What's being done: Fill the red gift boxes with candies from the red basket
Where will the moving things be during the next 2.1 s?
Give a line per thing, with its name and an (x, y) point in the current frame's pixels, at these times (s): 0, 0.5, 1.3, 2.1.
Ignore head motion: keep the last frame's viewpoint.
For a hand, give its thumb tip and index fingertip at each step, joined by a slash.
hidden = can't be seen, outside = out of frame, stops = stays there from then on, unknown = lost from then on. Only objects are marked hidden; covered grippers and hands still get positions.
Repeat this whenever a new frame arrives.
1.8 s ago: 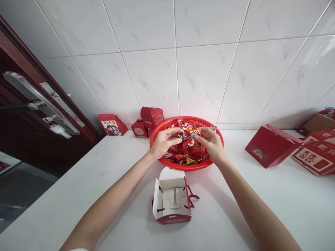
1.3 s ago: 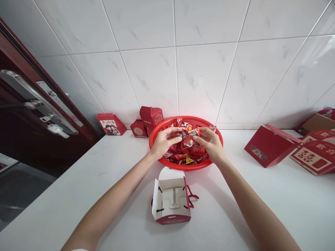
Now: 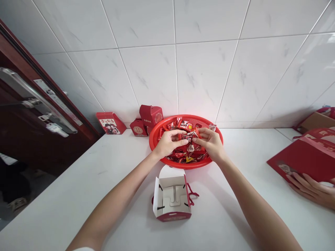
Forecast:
red gift box with cord handles: (173, 197) (173, 197) (176, 208) (176, 208)
handful of red-wrapped candies: (191, 140) (192, 140) (171, 192) (175, 199)
left hand: (191, 142)/(188, 133) (170, 145)/(171, 142) (174, 228)/(169, 177) (175, 228)/(169, 178)
right hand: (191, 138)/(194, 133) (192, 136)/(195, 131) (175, 185)/(168, 185) (182, 186)/(178, 190)

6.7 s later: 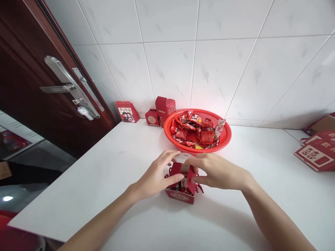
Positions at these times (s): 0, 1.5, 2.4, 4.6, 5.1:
red gift box with cord handles: (182, 184) (192, 181) (192, 183) (190, 181) (195, 176)
left hand: (179, 173)/(181, 155) (188, 180)/(190, 167) unknown
right hand: (193, 177)/(189, 175) (196, 190)/(196, 172) (194, 192)/(197, 171) (192, 193)/(195, 170) (196, 188)/(202, 164)

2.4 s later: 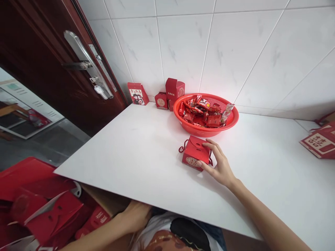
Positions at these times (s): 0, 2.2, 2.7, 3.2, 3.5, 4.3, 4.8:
red gift box with cord handles: (197, 154) (195, 153) (200, 149) (199, 150) (201, 150) (203, 149) (208, 151)
right hand: (198, 160)/(202, 146) (196, 162)/(200, 145) (199, 158)/(207, 139) (201, 158)/(205, 140) (203, 159)/(205, 141) (204, 161)/(206, 138) (211, 161)/(211, 136)

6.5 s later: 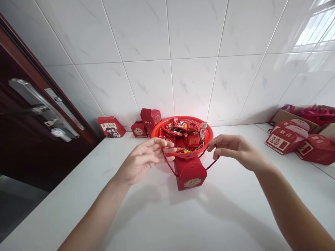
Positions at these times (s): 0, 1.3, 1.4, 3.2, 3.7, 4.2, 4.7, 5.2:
red gift box with cord handles: (190, 173) (196, 126) (203, 125) (271, 147) stops
red gift box with rounded slotted flaps: (151, 119) (151, 119) (151, 119) (151, 119) (151, 120) (139, 136) (172, 187) (178, 182)
left hand: (163, 158)/(167, 148) (198, 121)/(192, 106) (204, 124)/(200, 111) (144, 115)/(137, 113) (147, 112)/(145, 111) (114, 125)/(126, 122) (169, 165)/(171, 172) (178, 161)/(178, 164)
right hand: (213, 151)/(208, 148) (189, 98)/(197, 93) (195, 96)/(202, 91) (171, 226)/(170, 232) unknown

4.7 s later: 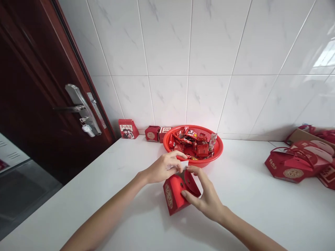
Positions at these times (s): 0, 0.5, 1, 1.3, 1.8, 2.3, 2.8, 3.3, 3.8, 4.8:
red gift box with rounded slotted flaps: (180, 192) (187, 186) (178, 187) (171, 189) (175, 188) (177, 185) stops
left hand: (179, 168)/(181, 175) (188, 166)/(187, 169) (166, 174)/(178, 167) (156, 181)/(173, 166) (168, 176)/(177, 164) (178, 139)/(181, 135) (184, 139)/(182, 138) (182, 137)/(181, 134) (183, 139)/(181, 138) (182, 134)/(184, 133)
right hand: (185, 187)/(187, 171) (198, 175)/(193, 169) (197, 180)/(194, 179) (192, 186)/(191, 183) (198, 166)/(197, 169) (196, 145)/(194, 133) (196, 143)/(195, 141) (196, 134)/(196, 137) (198, 131)/(197, 133) (195, 141)/(192, 133)

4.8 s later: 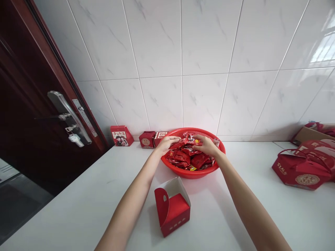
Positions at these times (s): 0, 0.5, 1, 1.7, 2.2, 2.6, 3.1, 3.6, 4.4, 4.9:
bunch of red and yellow wrapped candies: (194, 141) (190, 143) (194, 140) (193, 143) (188, 147) (192, 144) (203, 145) (205, 143) stops
right hand: (192, 147)/(189, 138) (190, 138)/(202, 144) (196, 137)/(202, 142) (196, 138)/(200, 144) (190, 143)/(189, 138) (194, 150)/(194, 148) (204, 149)/(206, 148) (205, 145)/(208, 145) (206, 145)/(208, 141) (207, 146)/(209, 139)

